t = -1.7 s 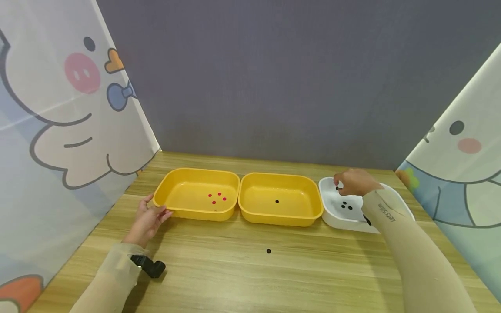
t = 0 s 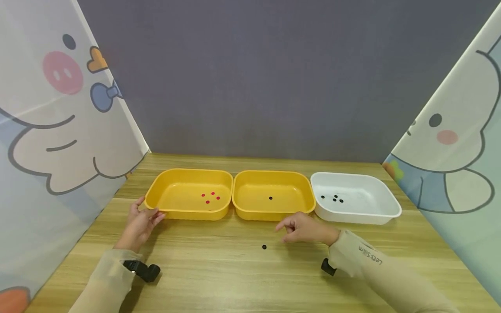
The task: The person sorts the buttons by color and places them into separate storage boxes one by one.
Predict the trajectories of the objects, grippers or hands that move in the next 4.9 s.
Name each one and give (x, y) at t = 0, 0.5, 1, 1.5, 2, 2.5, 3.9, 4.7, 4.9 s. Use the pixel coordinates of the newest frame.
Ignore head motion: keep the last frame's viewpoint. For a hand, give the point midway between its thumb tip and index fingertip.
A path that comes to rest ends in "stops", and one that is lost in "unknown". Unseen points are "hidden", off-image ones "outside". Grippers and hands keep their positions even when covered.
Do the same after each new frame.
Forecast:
small black button: (264, 247) (264, 247) (264, 247) (264, 247) (265, 249) (268, 248) (271, 229) (276, 210) (277, 206)
right hand: (279, 242) (269, 249) (265, 253) (265, 255) (266, 257) (270, 254) (273, 234) (279, 214) (280, 210)

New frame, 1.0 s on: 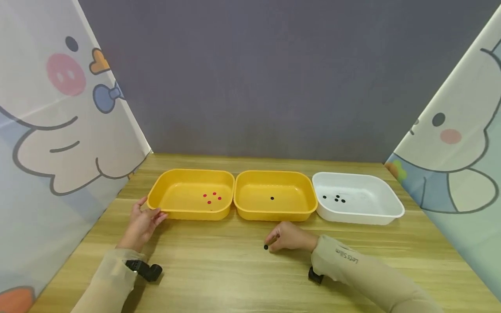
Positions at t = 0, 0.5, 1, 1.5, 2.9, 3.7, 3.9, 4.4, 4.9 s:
small black button: (265, 247) (265, 247) (267, 249) (269, 249) (273, 229) (278, 210) (279, 206) (283, 198) (281, 190)
right hand: (267, 253) (267, 255) (268, 257) (272, 254) (274, 234) (280, 214) (282, 210) (285, 200) (283, 193)

